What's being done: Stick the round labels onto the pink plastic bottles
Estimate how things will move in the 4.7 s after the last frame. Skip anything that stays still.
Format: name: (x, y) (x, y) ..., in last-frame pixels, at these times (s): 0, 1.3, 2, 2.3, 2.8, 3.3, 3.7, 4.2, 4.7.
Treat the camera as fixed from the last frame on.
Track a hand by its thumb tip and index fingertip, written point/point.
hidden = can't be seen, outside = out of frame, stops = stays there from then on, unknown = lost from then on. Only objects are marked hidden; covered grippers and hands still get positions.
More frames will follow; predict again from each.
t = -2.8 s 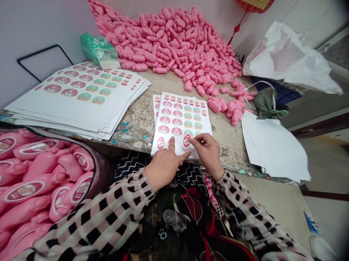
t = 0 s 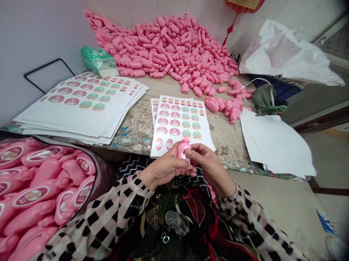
small pink plastic bottle: hidden hidden hidden (229, 113) (178, 175) (167, 159) (169, 166) (171, 166) hidden
left hand: (192, 169)/(191, 143) (227, 193)/(227, 179) (215, 176)/(217, 164) (202, 159)/(205, 153) (186, 156)/(200, 173) (166, 163)/(171, 149) (166, 166)/(174, 153) stops

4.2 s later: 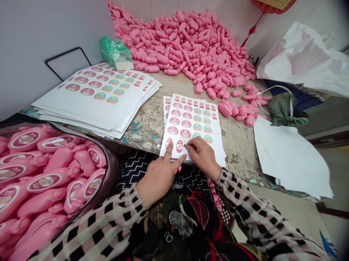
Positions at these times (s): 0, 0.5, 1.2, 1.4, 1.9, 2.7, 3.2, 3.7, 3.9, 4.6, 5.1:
small pink plastic bottle: (179, 168) hidden hidden hidden hidden (170, 160) (170, 161) (173, 163) (174, 165) (194, 173) hidden
oval pink label: (179, 146) (179, 146) (179, 146) (180, 147) (184, 140) (173, 161) (171, 162) (175, 161) (176, 165) (195, 177) hidden
left hand: (174, 168)/(185, 156) (175, 169)/(186, 154) (175, 169)/(185, 156) (174, 168)/(185, 155) (174, 169)/(185, 156) (165, 143)/(179, 150) (165, 143)/(180, 149) (184, 175)/(182, 153) (185, 177)/(185, 154) (202, 197)/(196, 156) (202, 180)/(201, 165)
right hand: (188, 146)/(188, 148) (187, 147)/(187, 149) (185, 142)/(187, 145) (185, 143)/(187, 146) (188, 139)/(191, 141) (179, 159)/(183, 160) (175, 160)/(181, 162) (182, 163)/(185, 163) (191, 160)/(193, 157) (203, 169)/(197, 167) (227, 199)/(227, 194)

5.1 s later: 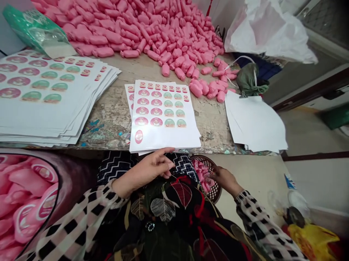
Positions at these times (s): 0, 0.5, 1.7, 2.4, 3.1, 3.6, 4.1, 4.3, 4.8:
small pink plastic bottle: hidden hidden (133, 151) (143, 158) (144, 158) (146, 157) stops
left hand: (174, 164)/(174, 150) (160, 145)/(160, 134) (143, 152)/(142, 145) (137, 163)/(144, 146) (140, 162)/(145, 146) (142, 161)/(147, 144) stops
right hand: (208, 173)/(209, 168) (204, 133)/(200, 132) (148, 156)/(146, 154) (145, 130)/(148, 131) (146, 132)/(148, 133) (145, 136)/(147, 138) (142, 137)/(148, 139) (141, 136)/(148, 137) (144, 132)/(152, 133)

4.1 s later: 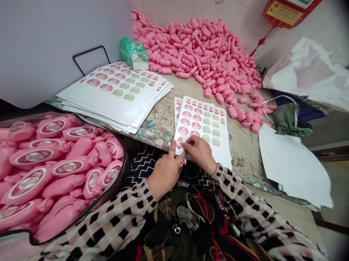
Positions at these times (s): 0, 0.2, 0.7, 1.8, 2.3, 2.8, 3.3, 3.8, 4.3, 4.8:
small pink plastic bottle: (184, 162) (184, 161) (185, 161) (175, 154) (176, 154) (178, 155) (185, 159) (204, 168) hidden hidden
oval pink label: (179, 143) (180, 143) (185, 141) (177, 155) (177, 156) (180, 158) (186, 160) (207, 172) hidden hidden
left hand: (179, 164)/(187, 151) (177, 165)/(186, 151) (177, 166)/(186, 151) (170, 138)/(183, 144) (170, 138)/(183, 144) (188, 153)/(186, 147) (197, 167)/(190, 150) (207, 187)/(201, 157) (208, 178)/(206, 167) (206, 180)/(205, 170)
right hand: (184, 143)/(187, 146) (183, 142)/(187, 145) (189, 140)/(193, 142) (184, 155)/(187, 157) (182, 157)/(186, 158) (186, 158)/(187, 160) (197, 159)/(198, 155) (214, 166)/(209, 161) (229, 202)/(229, 200) (225, 171)/(220, 160)

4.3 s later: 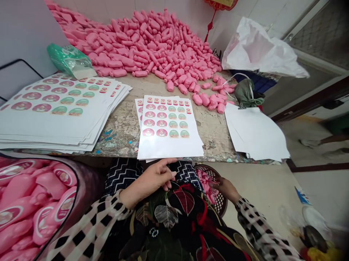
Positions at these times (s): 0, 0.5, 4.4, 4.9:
stack of full label sheets: (139, 110) (139, 110) (170, 130) (169, 130)
right hand: (213, 184)/(213, 181) (196, 159)/(189, 150) (189, 118)/(193, 122) (187, 113)/(190, 116)

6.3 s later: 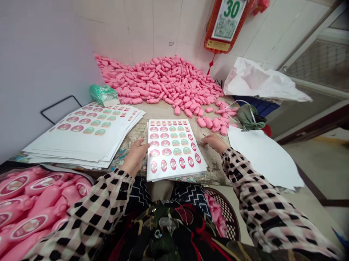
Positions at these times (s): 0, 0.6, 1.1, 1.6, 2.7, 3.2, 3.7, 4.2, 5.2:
bunch of pink plastic bottles: (213, 124) (213, 124) (213, 124) (213, 124) (213, 124) (213, 124) (213, 124) (211, 123) (207, 134)
left hand: (152, 145)/(145, 139) (157, 155)/(148, 148) (155, 159)/(148, 152) (152, 171)/(147, 166) (146, 159)/(139, 154) (177, 145)/(176, 138) (208, 139)/(213, 135) (208, 144)/(210, 143) (209, 144)/(210, 145)
right hand: (202, 140)/(202, 143) (204, 153)/(205, 157) (200, 159)/(204, 158) (199, 157)/(203, 157) (197, 162)/(202, 162) (208, 149)/(210, 150) (227, 111)/(224, 115) (214, 117)/(211, 118) (196, 109)/(192, 110)

